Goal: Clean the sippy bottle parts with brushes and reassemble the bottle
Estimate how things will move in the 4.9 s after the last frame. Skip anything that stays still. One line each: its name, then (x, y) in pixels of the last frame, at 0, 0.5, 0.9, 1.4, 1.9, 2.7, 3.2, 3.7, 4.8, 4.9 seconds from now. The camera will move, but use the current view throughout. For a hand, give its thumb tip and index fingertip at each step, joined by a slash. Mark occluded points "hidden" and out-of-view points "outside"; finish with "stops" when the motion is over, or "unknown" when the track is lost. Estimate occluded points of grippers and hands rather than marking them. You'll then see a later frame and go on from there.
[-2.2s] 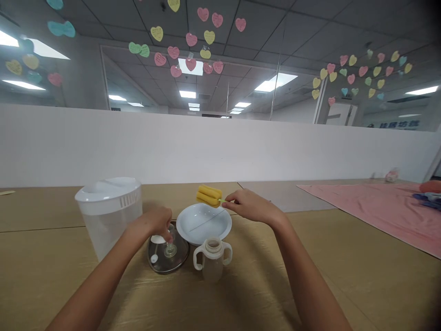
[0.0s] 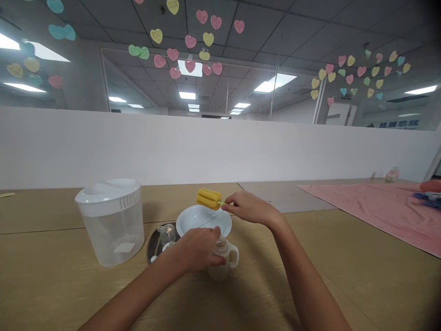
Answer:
yellow sponge brush with green handle: (210, 200) (208, 194) (202, 202) (205, 207) (209, 213) (203, 204) (202, 193) (215, 178) stops
clear sippy bottle with white handles: (220, 259) (223, 250) (196, 215) (192, 209) (202, 216) (195, 214) (201, 216) (215, 247) (219, 242) (224, 256)
left hand: (223, 259)/(218, 245) (225, 260)/(226, 239) (199, 213)/(194, 201) (196, 212)/(195, 198) (203, 217)/(206, 209) (199, 216)/(193, 204) (207, 209)/(200, 199) (220, 253)/(225, 232) (224, 238)/(223, 211) (231, 259)/(234, 228)
right hand: (224, 207)/(240, 211) (226, 203)/(232, 211) (223, 208)/(223, 218) (223, 213)/(227, 220) (214, 218)/(221, 222) (221, 212)/(235, 214) (222, 203)/(236, 211) (229, 190)/(238, 199) stops

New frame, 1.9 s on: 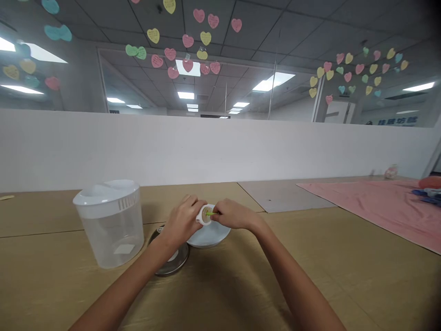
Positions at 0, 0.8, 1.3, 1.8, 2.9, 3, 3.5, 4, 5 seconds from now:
yellow sponge brush with green handle: (209, 213) (202, 204) (202, 193) (214, 177) (216, 180) (215, 179) (214, 180) (215, 180) (227, 202)
clear sippy bottle with white handles: (202, 216) (195, 214) (201, 216) (215, 247) (220, 242) (224, 256) (222, 269) stops
left hand: (203, 217)/(206, 209) (199, 216)/(193, 205) (206, 209)/(200, 199) (220, 253)/(225, 232) (224, 238)/(222, 211) (231, 259)/(234, 228) (228, 281)/(233, 244) (190, 214)/(184, 210) (173, 226)/(173, 230)
right hand: (214, 217)/(221, 222) (221, 212)/(235, 213) (221, 203)/(235, 211) (228, 189)/(238, 198) stops

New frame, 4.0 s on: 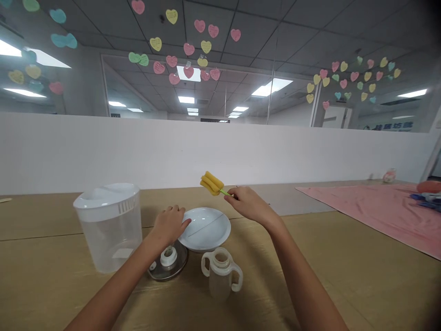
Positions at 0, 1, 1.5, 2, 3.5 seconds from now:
yellow sponge brush with green handle: (214, 184) (227, 208) (230, 214) (229, 217) hidden
thin wire straw brush: (205, 226) (205, 226) (205, 226) (205, 226) (211, 212)
left hand: (189, 218)/(184, 213) (172, 230)/(172, 234) (170, 232)/(171, 236) (169, 237)/(172, 233) unknown

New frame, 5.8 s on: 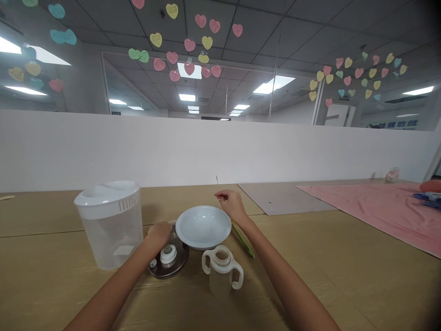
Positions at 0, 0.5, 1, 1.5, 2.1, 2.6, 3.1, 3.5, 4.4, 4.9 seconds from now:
thin wire straw brush: (220, 195) (220, 195) (220, 190) (228, 188) (222, 187) (218, 187) (223, 184) (219, 186) (217, 191) (226, 182)
clear nipple with weighted straw: (153, 262) (156, 251) (183, 202) (197, 203) (201, 210) (201, 209) (202, 205) (201, 205) (199, 204) (200, 201)
left hand: (174, 238)/(171, 239) (163, 228)/(164, 232) (181, 202)/(179, 206) (201, 205)/(198, 216) (202, 211)/(199, 220) (203, 210)/(199, 221) (206, 206)/(201, 219) (204, 206)/(201, 217) (198, 205)/(199, 213) (199, 205)/(198, 212)
right hand: (223, 198)/(214, 196) (223, 198)/(214, 197) (220, 186)/(215, 189) (238, 177)/(228, 188) (217, 186)/(214, 196) (213, 187)/(212, 198) (218, 183)/(216, 194) (202, 198)/(200, 205) (201, 201)/(199, 209) (203, 195)/(203, 203)

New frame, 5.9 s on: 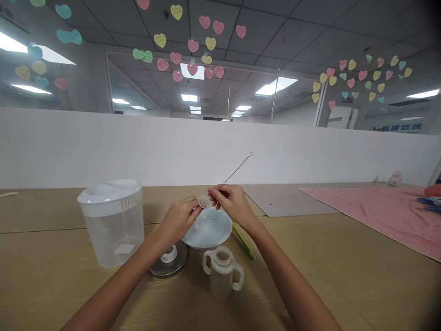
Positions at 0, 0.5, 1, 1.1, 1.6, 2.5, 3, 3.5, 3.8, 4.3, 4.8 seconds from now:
thin wire straw brush: (229, 177) (227, 180) (220, 183) (220, 183) (217, 197) (215, 208) (211, 204) (208, 200) (206, 198) (220, 192) (300, 171)
clear nipple with weighted straw: (203, 202) (203, 202) (204, 204) (205, 204) (208, 209) (212, 212) (209, 208) (204, 204) (203, 202) (210, 201) (201, 216)
left hand: (201, 206)/(201, 214) (202, 206)/(201, 213) (202, 207)/(204, 211) (203, 207)/(205, 211) (207, 211)/(205, 217) (212, 213)/(209, 224) (208, 209)/(207, 217) (205, 207)/(202, 217) (204, 206)/(201, 217) (208, 205)/(207, 215) (197, 216)/(196, 221)
right hand: (209, 191)/(207, 199) (208, 193)/(205, 202) (204, 196)/(204, 205) (203, 197)/(202, 203) (212, 189)/(211, 204) (222, 193)/(217, 207) (212, 194)/(214, 206) (208, 203)/(208, 207) (211, 193)/(209, 195) (232, 177)/(231, 181) (373, 157)/(363, 161)

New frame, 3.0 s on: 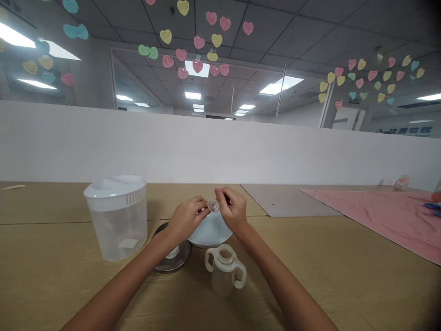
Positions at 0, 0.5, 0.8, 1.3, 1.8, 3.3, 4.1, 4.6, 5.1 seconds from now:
thin wire straw brush: (216, 202) (212, 198) (210, 196) (225, 190) (309, 171) (220, 207) hidden hidden hidden
clear nipple with weighted straw: (212, 206) (208, 202) (207, 200) (214, 200) (204, 214) (214, 223) (219, 209) (217, 216) (220, 223)
left hand: (211, 207)/(210, 215) (208, 205)/(205, 215) (208, 204)/(204, 215) (212, 203)/(210, 213) (200, 214)/(198, 218) (215, 226)/(211, 238) (217, 259)/(212, 242) (215, 269)/(220, 251) (226, 260)/(226, 245)
right hand: (216, 192)/(218, 205) (212, 201)/(212, 205) (215, 191)/(213, 193) (238, 176)/(237, 180) (387, 159)/(376, 163) (227, 207)/(220, 207) (210, 207)/(207, 207) (207, 219)/(206, 213) (211, 229)/(205, 221)

